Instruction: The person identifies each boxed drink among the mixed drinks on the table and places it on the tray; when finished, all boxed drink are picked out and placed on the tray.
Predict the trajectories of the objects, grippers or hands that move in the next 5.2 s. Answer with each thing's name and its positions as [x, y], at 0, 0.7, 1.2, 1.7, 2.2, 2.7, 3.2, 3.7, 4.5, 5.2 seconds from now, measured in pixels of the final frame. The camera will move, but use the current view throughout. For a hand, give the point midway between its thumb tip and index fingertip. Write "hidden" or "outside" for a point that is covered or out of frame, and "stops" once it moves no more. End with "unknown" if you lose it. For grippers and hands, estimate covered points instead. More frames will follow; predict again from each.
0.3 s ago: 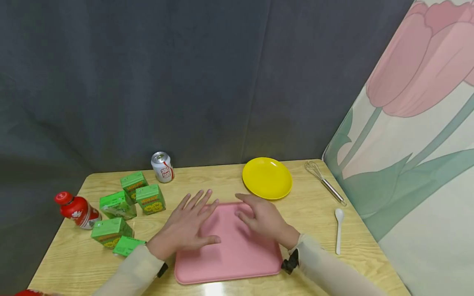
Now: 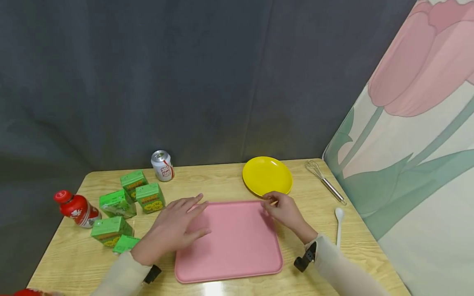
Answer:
green drink carton: [126, 245] [138, 250] [155, 239] [155, 238] [159, 234] [184, 221] [221, 214] [249, 206] [256, 204] [257, 205]
left hand: [214, 216] [149, 248] [165, 236] [165, 237] [168, 233] [195, 220] [234, 213] [262, 205] [269, 203] [268, 201]
right hand: [267, 202] [276, 215] stops

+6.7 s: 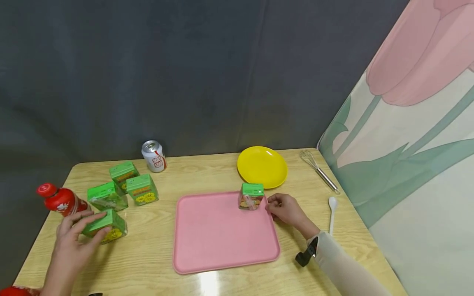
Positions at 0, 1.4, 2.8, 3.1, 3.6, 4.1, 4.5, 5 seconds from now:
green drink carton: [107, 226] [126, 222] [215, 195] [218, 195] stops
left hand: [113, 224] [132, 221] [227, 197] [230, 196] [231, 196] [232, 197] [232, 200] [219, 194]

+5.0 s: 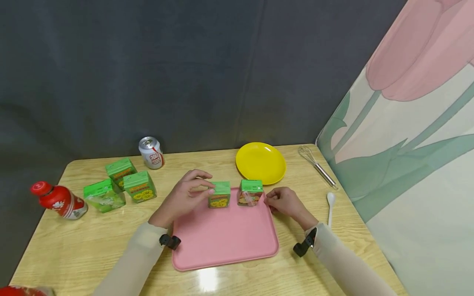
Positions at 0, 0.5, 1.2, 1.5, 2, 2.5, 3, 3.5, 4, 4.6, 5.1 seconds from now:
green drink carton: [140, 187] [140, 187] [143, 189] [147, 196] [147, 197] [148, 198] [171, 196] [187, 199] stops
left hand: [219, 191] [168, 186] [152, 183] [157, 188] [156, 193] [158, 195] [181, 194] [198, 198] [201, 197] [192, 194] [119, 186]

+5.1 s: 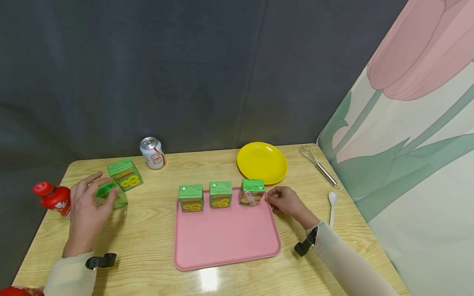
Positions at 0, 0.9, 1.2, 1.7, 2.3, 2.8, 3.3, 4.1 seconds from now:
green drink carton: [110, 195] [116, 205] [117, 204] [121, 208] [155, 214] [191, 220] [232, 219] [256, 215]
left hand: [121, 186] [123, 203] [125, 201] [128, 206] [161, 216] [200, 224] [244, 224] [268, 219]

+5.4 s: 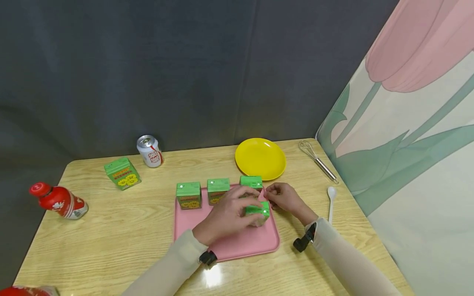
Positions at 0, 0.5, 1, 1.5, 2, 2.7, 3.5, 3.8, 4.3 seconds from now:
green drink carton: [123, 173] [123, 173] [127, 173] [133, 186] [132, 188] [134, 191] [163, 214] [179, 217] [190, 221]
left hand: [267, 213] [177, 173] [130, 164] [136, 178] [139, 182] [141, 188] [169, 214] [187, 220] [200, 223]

